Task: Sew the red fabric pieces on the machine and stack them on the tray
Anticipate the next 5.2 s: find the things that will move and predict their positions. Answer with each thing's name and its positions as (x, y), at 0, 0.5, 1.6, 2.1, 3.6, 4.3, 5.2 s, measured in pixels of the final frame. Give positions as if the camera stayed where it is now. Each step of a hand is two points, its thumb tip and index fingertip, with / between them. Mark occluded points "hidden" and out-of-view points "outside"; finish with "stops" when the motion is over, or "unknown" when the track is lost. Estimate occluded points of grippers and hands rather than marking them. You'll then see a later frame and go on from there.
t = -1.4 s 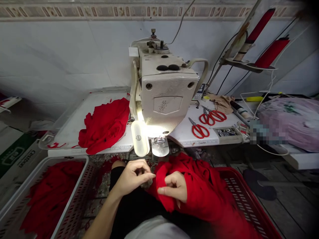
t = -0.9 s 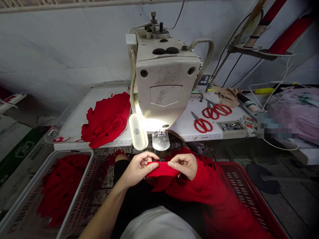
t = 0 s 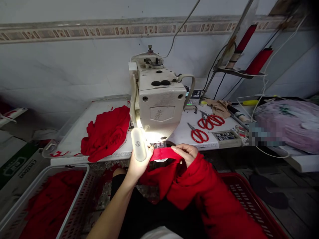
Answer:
red fabric piece: (163, 166) (162, 168) (165, 181) (156, 198) (165, 164) (150, 168) (162, 184)
right hand: (172, 147)/(172, 152) (174, 154)/(174, 157) (179, 166)/(180, 170) (159, 188)/(161, 191) (176, 147)/(175, 152) (158, 171)/(158, 171) (169, 169)/(169, 176)

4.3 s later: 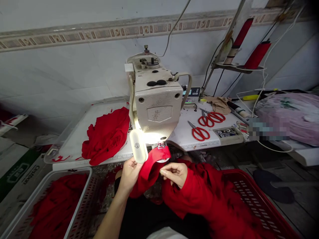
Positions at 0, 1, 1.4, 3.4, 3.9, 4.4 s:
red fabric piece: (151, 169) (165, 185) (163, 176) hidden hidden hidden
red fabric piece: hidden hidden hidden (104, 135) (104, 136) (146, 208)
left hand: (146, 158)/(145, 162) (157, 174)/(161, 170) (154, 163)/(157, 168) (104, 150)/(107, 148) (99, 142)/(101, 143) (142, 166)/(145, 172)
right hand: (160, 172)/(160, 172) (170, 170)/(171, 176) (171, 159)/(171, 164) unknown

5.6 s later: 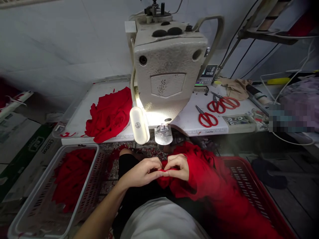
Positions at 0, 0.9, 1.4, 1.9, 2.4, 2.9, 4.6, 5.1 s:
red fabric piece: (165, 178) (164, 163) (167, 154) (164, 154) (156, 154) (168, 179) (166, 153) (158, 159)
left hand: (164, 172)/(159, 178) (154, 145)/(156, 150) unknown
right hand: (164, 171)/(165, 175) (170, 144)/(169, 149) (177, 131)/(175, 135) (180, 139)/(178, 138) (158, 158)/(157, 151) (166, 182)/(171, 183) (180, 134)/(180, 137) (151, 189)/(147, 181)

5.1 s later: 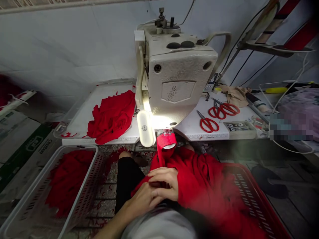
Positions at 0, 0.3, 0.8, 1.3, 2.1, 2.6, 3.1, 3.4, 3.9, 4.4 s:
red fabric piece: (160, 163) (161, 171) (171, 168) (171, 178) (167, 167) (168, 156) (166, 152) (154, 153) (168, 169) (167, 178)
left hand: (163, 193)/(166, 193) (146, 170)/(154, 163) (134, 154)/(138, 148) (167, 186)/(160, 198) (157, 155)/(162, 154) (159, 135)/(156, 137) unknown
right hand: (153, 194)/(149, 185) (160, 184)/(162, 189) (194, 152)/(195, 157) (178, 160)/(174, 156) (174, 153)/(174, 158) (179, 136)/(178, 142) (182, 140)/(180, 143) (176, 152)/(174, 156) (165, 168)/(165, 172) (172, 168)/(173, 172)

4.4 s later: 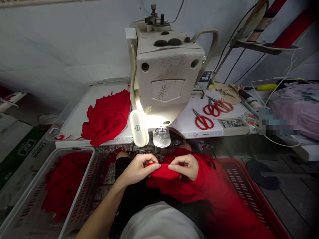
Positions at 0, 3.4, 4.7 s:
red fabric piece: hidden (100, 120) (153, 170)
left hand: (161, 165)/(159, 167) (78, 126)/(77, 129) (133, 152)/(133, 151)
right hand: (168, 166)/(169, 171) (155, 180)/(149, 181) (170, 160)/(163, 156)

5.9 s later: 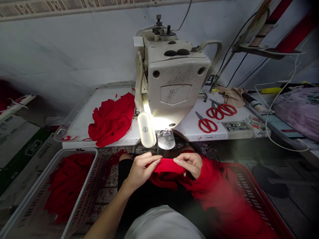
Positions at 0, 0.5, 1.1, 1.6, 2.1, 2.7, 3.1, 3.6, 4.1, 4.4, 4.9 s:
red fabric piece: (167, 171) (166, 167) (167, 164) (167, 158) (169, 155) (165, 155) (150, 156) (166, 171) (169, 175) (167, 167) (169, 155)
left hand: (159, 161)/(164, 159) (159, 152)/(161, 157) (159, 147)/(160, 153) unknown
right hand: (174, 159)/(175, 165) (178, 150)/(177, 157) (178, 144)/(177, 151) (182, 136)/(181, 141) (183, 136)/(182, 141) (184, 141)/(182, 140) (165, 161)/(165, 165) (163, 172)/(166, 181) (174, 162)/(175, 168) (173, 152)/(173, 157) (179, 135)/(179, 141)

